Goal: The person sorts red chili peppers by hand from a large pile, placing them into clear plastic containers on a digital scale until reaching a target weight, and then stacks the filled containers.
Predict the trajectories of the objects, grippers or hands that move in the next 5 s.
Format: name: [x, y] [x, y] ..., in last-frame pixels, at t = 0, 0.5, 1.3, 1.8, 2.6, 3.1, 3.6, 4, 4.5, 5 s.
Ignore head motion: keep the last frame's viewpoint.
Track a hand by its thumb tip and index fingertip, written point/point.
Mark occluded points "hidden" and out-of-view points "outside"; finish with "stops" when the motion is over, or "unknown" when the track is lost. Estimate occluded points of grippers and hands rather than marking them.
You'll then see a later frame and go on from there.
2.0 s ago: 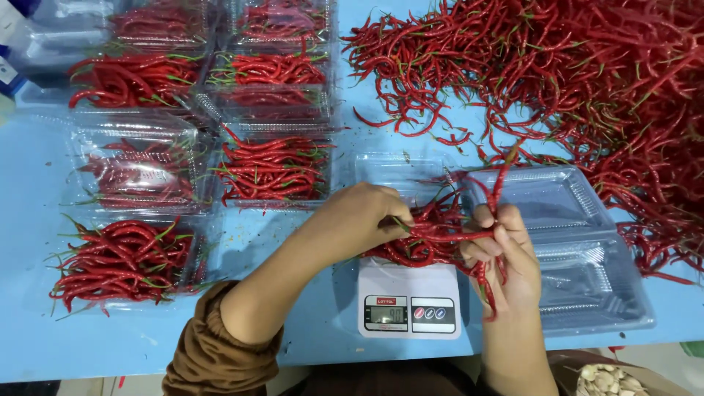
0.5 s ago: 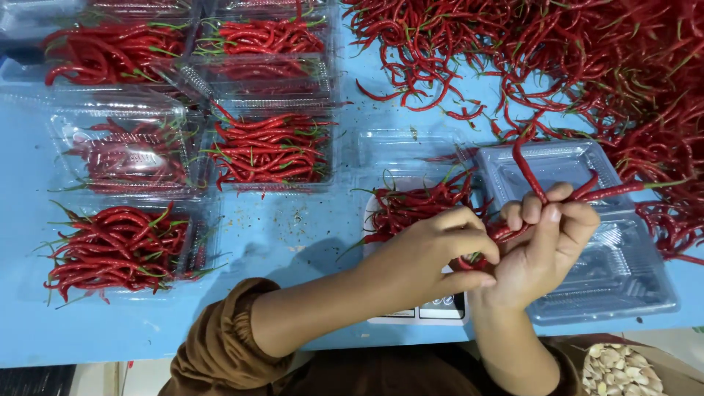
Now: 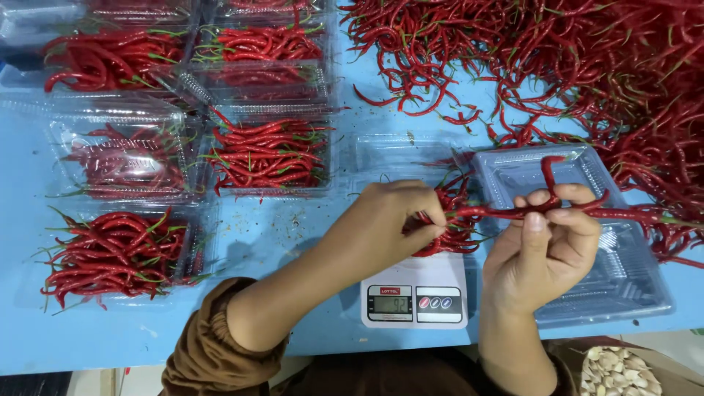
handful of red chilies: [544, 207] [560, 205] [539, 198] [512, 197] [541, 197] [501, 187] [483, 189] stops
left hand: [442, 231]/[439, 230] [421, 239]/[414, 237] [430, 224]/[417, 211] [417, 217]/[418, 207] [385, 191]/[389, 187] [385, 195]/[392, 192] [401, 201]/[399, 191] [399, 185]/[397, 182] [397, 192]/[400, 189] [391, 185]/[406, 181]
right hand: [536, 215]/[557, 218] [565, 206]/[586, 207] [528, 202]/[553, 190] [504, 199]/[522, 186] [534, 200]/[556, 189] [486, 206]/[500, 171] [469, 200]/[476, 184] stops

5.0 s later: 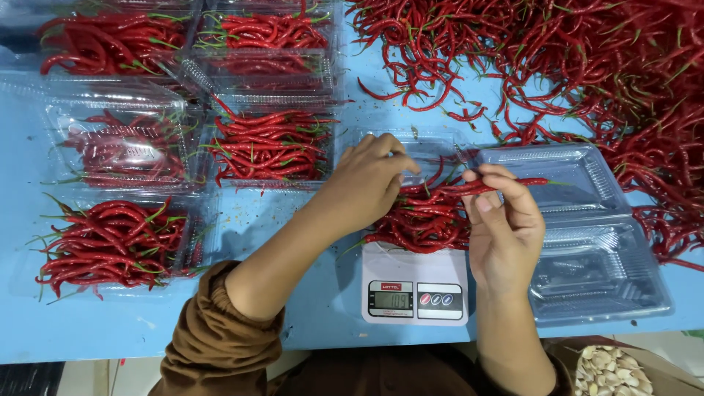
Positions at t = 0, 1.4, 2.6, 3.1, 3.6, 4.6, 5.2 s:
handful of red chilies: [489, 186] [515, 195] [539, 208] [536, 205] [526, 202] [446, 199] [441, 206]
left hand: [397, 180]/[412, 177] [416, 180]/[422, 180] [461, 251]/[463, 260] [419, 279]/[449, 262] [443, 239]/[433, 247] [420, 213]/[427, 203] [417, 211]/[406, 198]
right hand: [481, 196]/[486, 181] [511, 205]/[511, 196] [556, 208]/[572, 174] [546, 203]/[562, 175] [530, 204]/[546, 162] [509, 201]/[537, 188] [499, 202]/[523, 190]

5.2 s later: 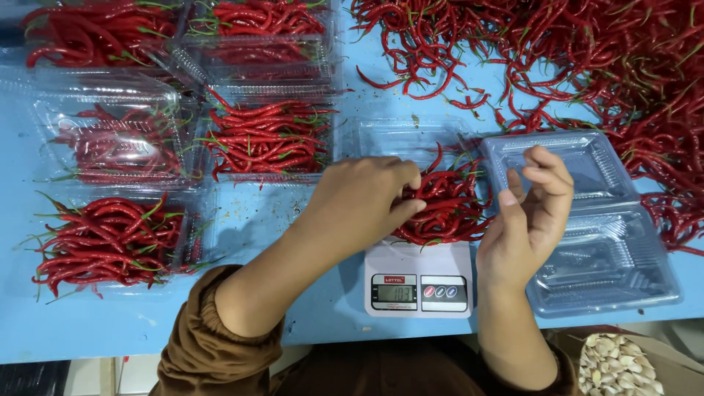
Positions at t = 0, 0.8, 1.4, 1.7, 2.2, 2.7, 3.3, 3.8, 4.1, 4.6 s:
few long red chilies: hidden hidden [426, 62] [449, 73] [505, 37] [510, 136] [528, 149] [507, 158] [482, 200] [514, 207]
left hand: [421, 204]/[409, 191] [395, 152]/[399, 115] [391, 143]/[398, 120] [391, 142]/[399, 120] [394, 143]/[398, 125] [444, 208]/[444, 168] [440, 227]/[456, 192] [395, 175]/[388, 166] [422, 208]/[427, 190] [420, 221]/[427, 208]
right hand: [506, 193]/[531, 180] [490, 124]/[472, 95] [439, 92]/[426, 72] [453, 85]/[448, 84] [514, 38]/[501, 31] [498, 125]/[490, 128] [525, 148]/[526, 136] [530, 169]/[525, 158] [507, 205]/[494, 201] [540, 213]/[524, 210]

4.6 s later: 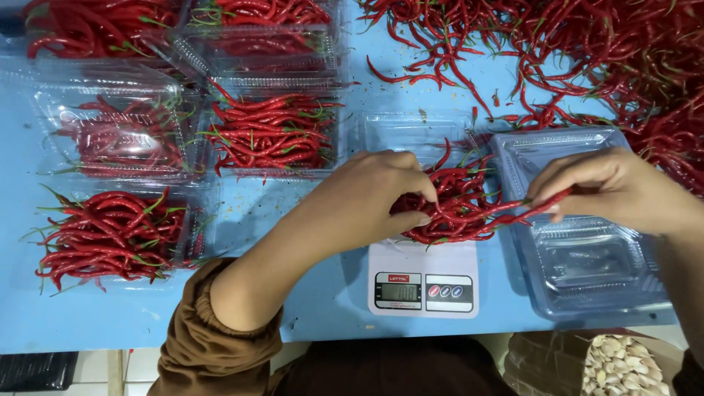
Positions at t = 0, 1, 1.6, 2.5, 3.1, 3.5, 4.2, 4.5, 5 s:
few long red chilies: [523, 205] [536, 192] [509, 200] [450, 206] [450, 208] hidden hidden hidden hidden
left hand: [424, 219]/[432, 205] [446, 235]/[444, 230] [436, 234]/[439, 239] [416, 227]/[421, 208] [417, 222]/[418, 199] [416, 221]/[418, 195] [379, 176]/[366, 168] [386, 183]/[371, 168] [352, 151]/[342, 117]
right hand: [549, 212]/[532, 209] [537, 213]/[513, 194] [538, 202]/[521, 191] [453, 236]/[452, 236] [509, 219]/[505, 217] [525, 207]/[522, 210] [515, 154]/[507, 144] [498, 150]/[491, 126] [525, 162]/[515, 133]

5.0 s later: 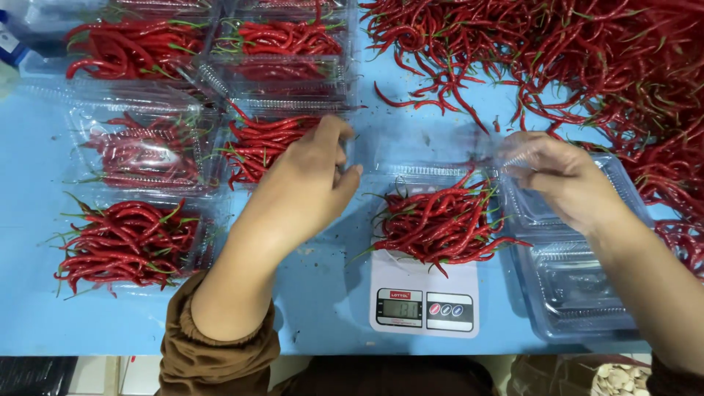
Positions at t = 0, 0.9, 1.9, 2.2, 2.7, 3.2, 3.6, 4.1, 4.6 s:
clear plastic clamshell container of chilies: [435, 213] [430, 234] [234, 150] [52, 42] [5, 12] outside outside outside outside
clear plastic clamshell container of chilies: [130, 232] [130, 232] [130, 232] [130, 232] [147, 233] [132, 239] [115, 248] [126, 243] [148, 236]
left hand: [356, 172]/[347, 140] [383, 230]/[353, 228] [100, 193]/[133, 150] [110, 141]/[135, 109] [170, 112]/[184, 92] [185, 153]/[181, 128] [112, 237]/[122, 214] [127, 230]/[133, 212] [111, 206]/outside
right hand: [522, 186]/[512, 158] [497, 228]/[496, 226] [422, 131]/[393, 111] [308, 13]/[295, 18] outside outside outside [112, 15]/[112, 29] [73, 31]/[91, 21]

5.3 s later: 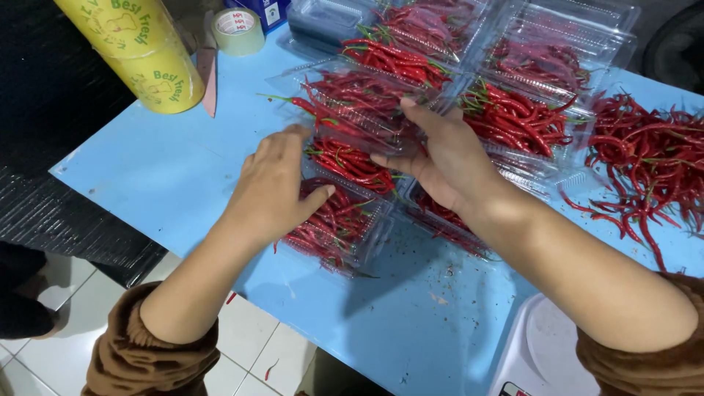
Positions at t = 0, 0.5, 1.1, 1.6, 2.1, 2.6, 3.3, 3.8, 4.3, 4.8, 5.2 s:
clear plastic clamshell container of chilies: [357, 110] [347, 115] [349, 141] [356, 138] [358, 142] [363, 146] [419, 186] [419, 186] hidden hidden hidden
clear plastic clamshell container of chilies: [328, 222] [325, 222] [322, 221] [320, 218] [322, 218] [326, 217] [334, 243] stops
left hand: [330, 192]/[311, 137] [345, 196]/[332, 160] [311, 183]/[291, 105] [310, 161]/[311, 110] [308, 151]/[316, 111] [318, 146]/[321, 82] [553, 308]/[608, 264] outside outside outside outside
right hand: [408, 99]/[422, 105] [394, 99]/[407, 100] [397, 134]/[408, 130] [378, 149]/[394, 127] [382, 162]/[425, 131] [431, 174]/[447, 136] [577, 289]/[556, 235] outside outside outside outside

